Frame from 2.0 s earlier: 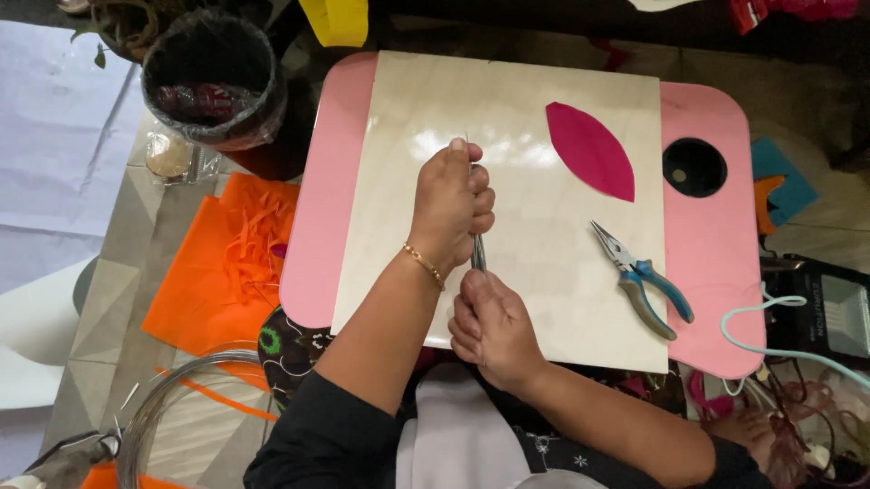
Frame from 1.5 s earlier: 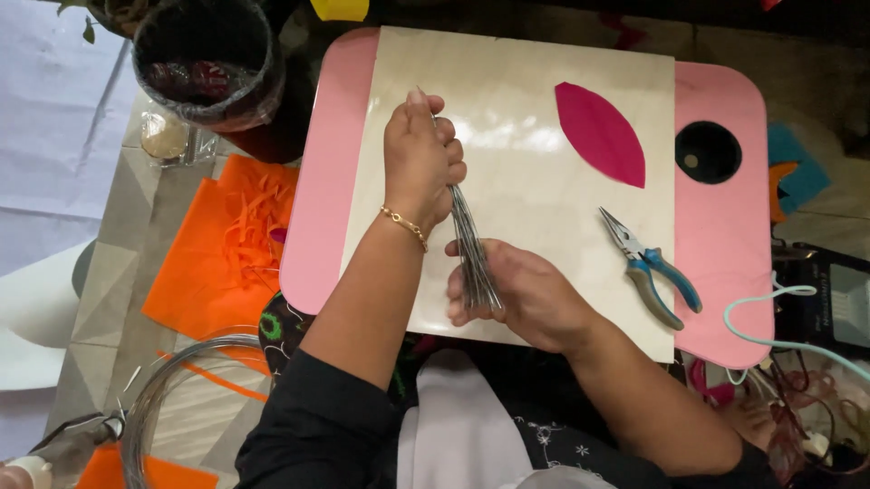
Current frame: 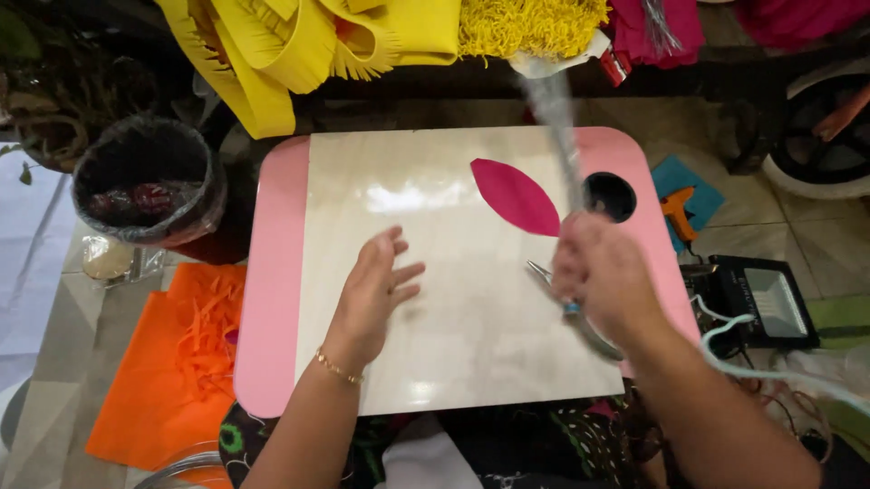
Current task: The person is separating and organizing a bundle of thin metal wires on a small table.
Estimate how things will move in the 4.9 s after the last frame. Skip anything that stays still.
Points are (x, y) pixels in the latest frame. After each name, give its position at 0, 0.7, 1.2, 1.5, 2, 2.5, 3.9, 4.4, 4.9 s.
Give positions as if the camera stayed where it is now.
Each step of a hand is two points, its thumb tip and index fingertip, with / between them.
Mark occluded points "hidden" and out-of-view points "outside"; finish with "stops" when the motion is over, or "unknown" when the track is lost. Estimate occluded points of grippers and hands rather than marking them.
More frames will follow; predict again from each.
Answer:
bundle of thin metal wires: (564, 156) (710, 17) outside outside outside outside outside (647, 37) (453, 248)
left hand: (378, 238)/(394, 232) (384, 327)/(386, 313) (380, 327)/(387, 320) (381, 328)/(389, 324) (380, 330)/(389, 327) (379, 330)/(389, 328) (378, 330)/(384, 329) (378, 316)/(384, 311) (491, 266)/(450, 208)
right hand: (576, 213)/(568, 242) (712, 40)/(717, 66) (673, 40)/(679, 27) (661, 7)/(673, 33) outside/(683, 26) outside/(706, 3) outside (619, 76)/(631, 37) (433, 289)/(434, 263)

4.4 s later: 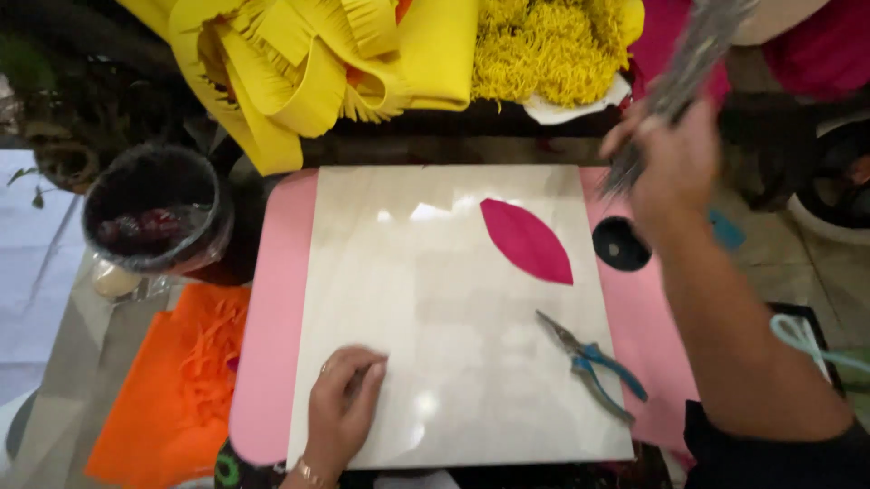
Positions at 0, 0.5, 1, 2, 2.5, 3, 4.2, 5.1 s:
bundle of thin metal wires: (673, 95) (457, 308) (452, 328) (429, 301) (411, 282) (436, 296) (402, 294) (414, 371)
left hand: (377, 368)/(384, 362) (496, 338)/(456, 274) (496, 334)/(469, 327) (456, 290)/(445, 300) (442, 273)/(435, 289) (473, 304)/(444, 319) (412, 289)/(420, 264) (391, 299)/(418, 273)
right hand: (640, 131)/(655, 92) (436, 343)/(437, 316) (424, 358)/(423, 313) (441, 355)/(450, 295) (435, 345)/(432, 323) (440, 328)/(449, 323) (428, 296)/(425, 299) (420, 408)/(400, 401)

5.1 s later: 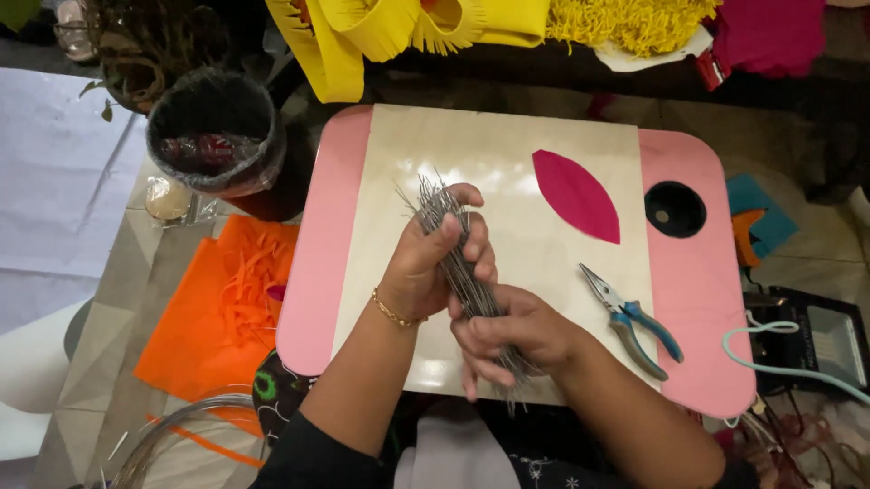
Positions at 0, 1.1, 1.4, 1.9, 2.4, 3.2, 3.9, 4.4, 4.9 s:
bundle of thin metal wires: (469, 288) (470, 324) (466, 314) (482, 317) (478, 324) (459, 263) (444, 261) (433, 277) (464, 254)
left hand: (455, 215)/(480, 197) (405, 175)/(439, 234) (413, 175)/(434, 226) (381, 196)/(468, 177) (459, 241)/(490, 213) (479, 251)/(484, 236) (446, 240)/(460, 227) (379, 212)/(410, 224) (474, 247)/(477, 231)
right hand: (470, 325)/(450, 318) (471, 349)/(474, 372) (462, 337)/(468, 360) (470, 337)/(479, 360) (470, 348)/(477, 370) (455, 322)/(462, 285) (460, 315)/(478, 270) (470, 331)/(477, 311) (480, 316)/(494, 289)

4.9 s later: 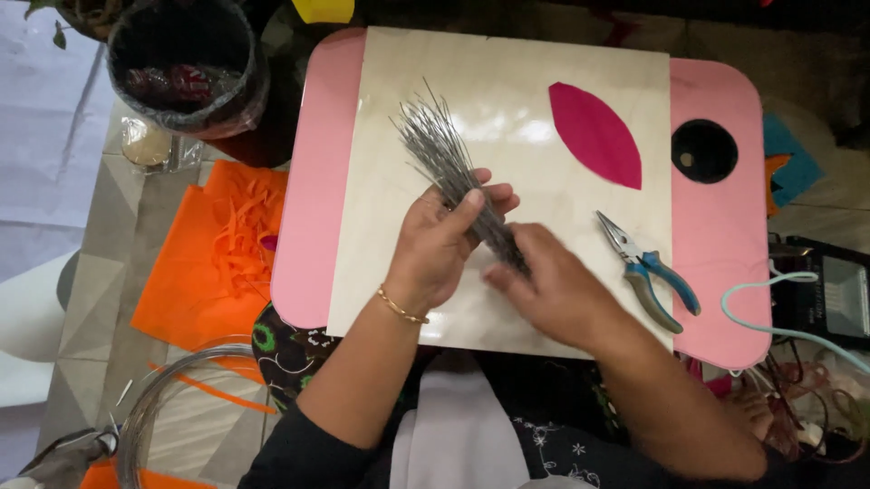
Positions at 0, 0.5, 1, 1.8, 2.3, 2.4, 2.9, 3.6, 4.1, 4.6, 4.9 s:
bundle of thin metal wires: (469, 201) (479, 225) (468, 232) (447, 234) (425, 234) (423, 234) (429, 235) (413, 247) (447, 246) (444, 254) (411, 246)
small bunch of loose wire strands: hidden hidden hidden hidden (524, 179) (518, 193) (518, 198) (504, 188) stops
left hand: (481, 193)/(483, 175) (495, 224)/(492, 208) (498, 222)/(480, 199) (480, 217)/(457, 199) (442, 211)/(431, 200) (440, 209)/(429, 198) (442, 213)/(439, 202) (405, 207)/(406, 205) (465, 223)/(461, 215) (458, 228)/(452, 218) (407, 214)/(405, 209)
right hand: (485, 268)/(501, 239) (511, 227)/(506, 221) (516, 214)/(504, 223) (482, 226)/(480, 221) (533, 185)/(529, 190) (519, 197)/(528, 192) (514, 219)/(502, 211) (541, 167)/(538, 167) (470, 213)/(468, 219) (482, 203)/(478, 218) (521, 169)/(521, 177)

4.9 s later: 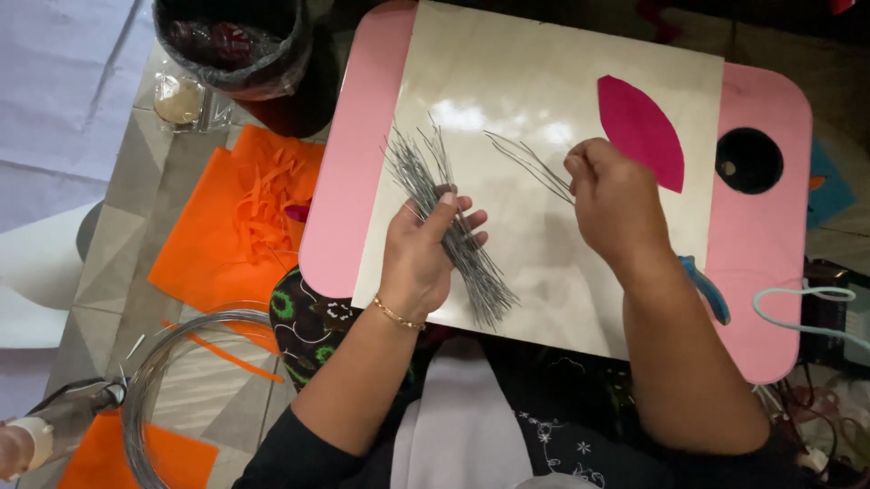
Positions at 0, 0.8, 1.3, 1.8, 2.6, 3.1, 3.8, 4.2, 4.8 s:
bundle of thin metal wires: (450, 228) (476, 235) (468, 234) (447, 234) (461, 240) (466, 242) (468, 240) (471, 238) (486, 245)
left hand: (451, 195)/(448, 191) (506, 217)/(485, 202) (482, 214)/(467, 196) (454, 206)/(437, 196) (473, 218)/(459, 199) (485, 218)/(469, 200) (476, 205)/(474, 200) (471, 200)/(476, 199) (498, 207)/(508, 205)
right hand: (571, 161)/(568, 169) (524, 189)/(514, 208) (522, 197)/(512, 218) (619, 140)/(605, 127) (573, 153)/(560, 150) (588, 143)/(584, 145) (576, 149)/(570, 159) (544, 174)/(547, 160) (503, 189)/(501, 205)

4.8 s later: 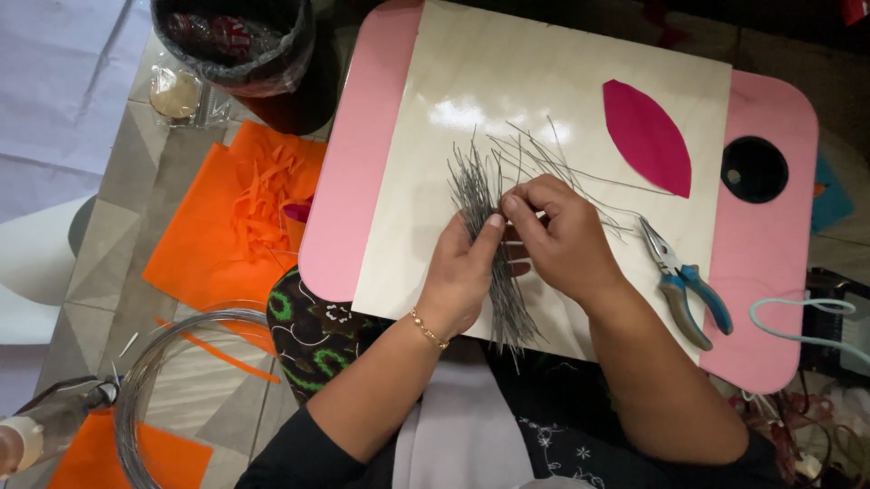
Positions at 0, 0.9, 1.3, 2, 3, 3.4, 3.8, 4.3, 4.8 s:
bundle of thin metal wires: (491, 250) (456, 237) (467, 242) (480, 239) (451, 235) (489, 275) (450, 314) (483, 312) (506, 284)
left hand: (504, 212)/(514, 210) (442, 197)/(449, 207) (460, 207)/(466, 199) (489, 210)/(491, 198) (443, 189)/(446, 179) (505, 236)/(505, 225) (446, 263)/(448, 253) (480, 266)/(481, 251) (517, 250)/(521, 240)
right hand: (509, 194)/(507, 210) (627, 137)/(617, 151) (563, 182)/(560, 169) (515, 211)/(517, 224) (585, 182)/(578, 185) (514, 261)/(517, 264) (563, 297)/(572, 296) (541, 248)/(541, 230) (542, 258)/(534, 265)

